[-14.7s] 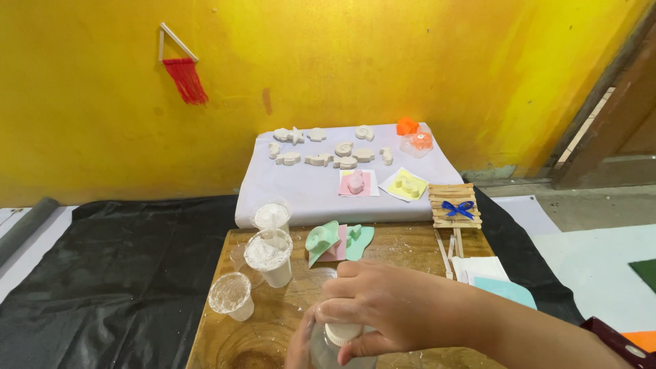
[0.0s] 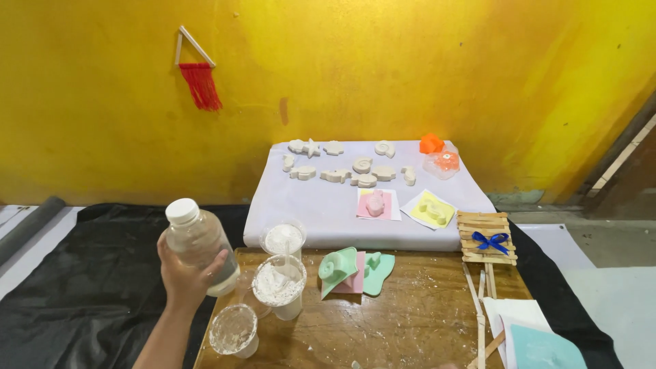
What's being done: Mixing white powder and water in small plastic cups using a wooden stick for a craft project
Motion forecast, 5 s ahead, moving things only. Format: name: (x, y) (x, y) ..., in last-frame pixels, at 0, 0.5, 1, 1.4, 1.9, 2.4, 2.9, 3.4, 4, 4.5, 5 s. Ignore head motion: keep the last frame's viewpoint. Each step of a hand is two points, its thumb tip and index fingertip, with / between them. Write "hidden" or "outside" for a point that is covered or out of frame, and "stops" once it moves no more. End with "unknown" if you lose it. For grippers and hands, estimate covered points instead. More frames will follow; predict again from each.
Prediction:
clear water bottle with white cap: (202, 249) (228, 239) (231, 239) stops
left hand: (224, 255)/(175, 229) (244, 248)/(202, 220) (241, 252)/(208, 217) (143, 326)/(114, 272) outside/(357, 345) outside/(376, 362) outside/(380, 367) outside/(380, 365) outside/(376, 363) stops

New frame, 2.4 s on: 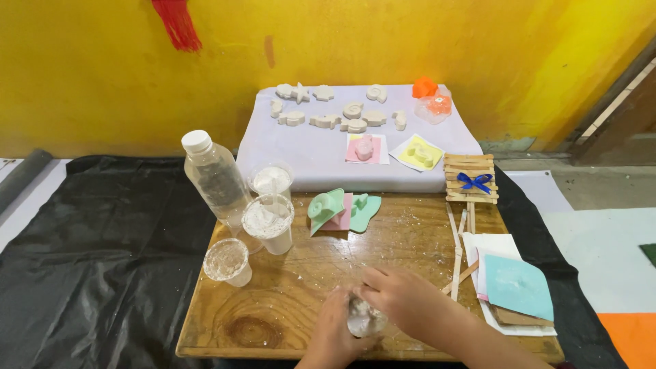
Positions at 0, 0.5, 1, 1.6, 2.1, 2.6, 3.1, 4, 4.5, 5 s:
small stirring stick: (361, 300) (368, 308) (374, 303) (364, 306) (377, 306) (376, 303) (367, 305) (365, 305) (369, 314) (375, 305)
right hand: (380, 293)/(361, 290) (384, 298)/(374, 301) (389, 301)/(388, 303) (374, 299)/(371, 301) (396, 313)/(386, 314) (400, 304)/(396, 309) (376, 299)/(377, 302) (377, 293)/(373, 298) (396, 312)/(372, 308) (391, 300)/(392, 312)

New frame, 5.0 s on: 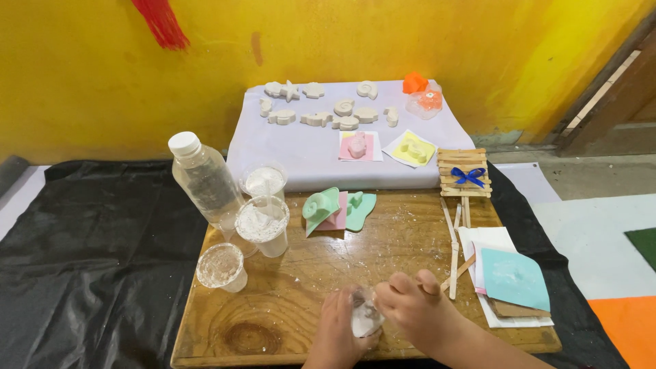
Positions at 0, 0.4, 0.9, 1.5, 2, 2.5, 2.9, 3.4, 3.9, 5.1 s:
small stirring stick: (374, 304) (367, 313) (375, 313) (371, 313) (376, 306) (376, 304) (364, 303) (363, 311) (365, 314) (363, 306)
right hand: (391, 299)/(393, 311) (390, 308)/(372, 310) (403, 304)/(388, 317) (402, 315)/(383, 319) (402, 309)/(396, 318) (391, 296)/(395, 310) (377, 292)/(372, 300) (380, 302)/(370, 308) (382, 303)/(371, 315) (381, 294)/(371, 302)

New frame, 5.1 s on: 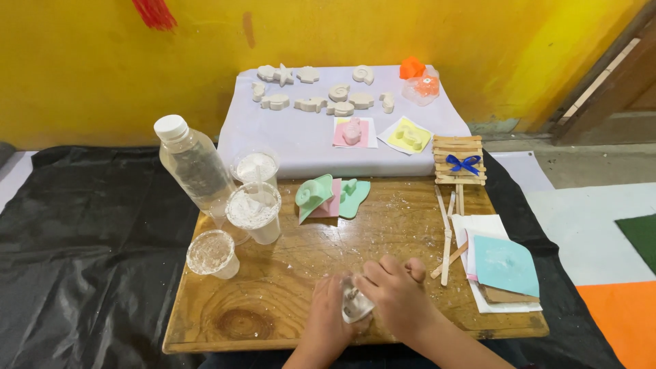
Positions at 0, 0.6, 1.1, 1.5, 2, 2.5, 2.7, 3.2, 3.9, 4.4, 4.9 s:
small stirring stick: (355, 292) (362, 288) (360, 290) (356, 289) (361, 289) (372, 294) (359, 303) (371, 293) (357, 304) (366, 301) (360, 290)
right hand: (372, 281)/(362, 288) (372, 278)/(373, 285) (370, 281)/(373, 285) (369, 277)/(367, 284) (384, 278)/(377, 294) (394, 284)/(388, 298) (370, 288)/(367, 304) (402, 278)/(380, 289) (377, 291)/(364, 300) (384, 286)/(376, 298) (374, 278)/(378, 294)

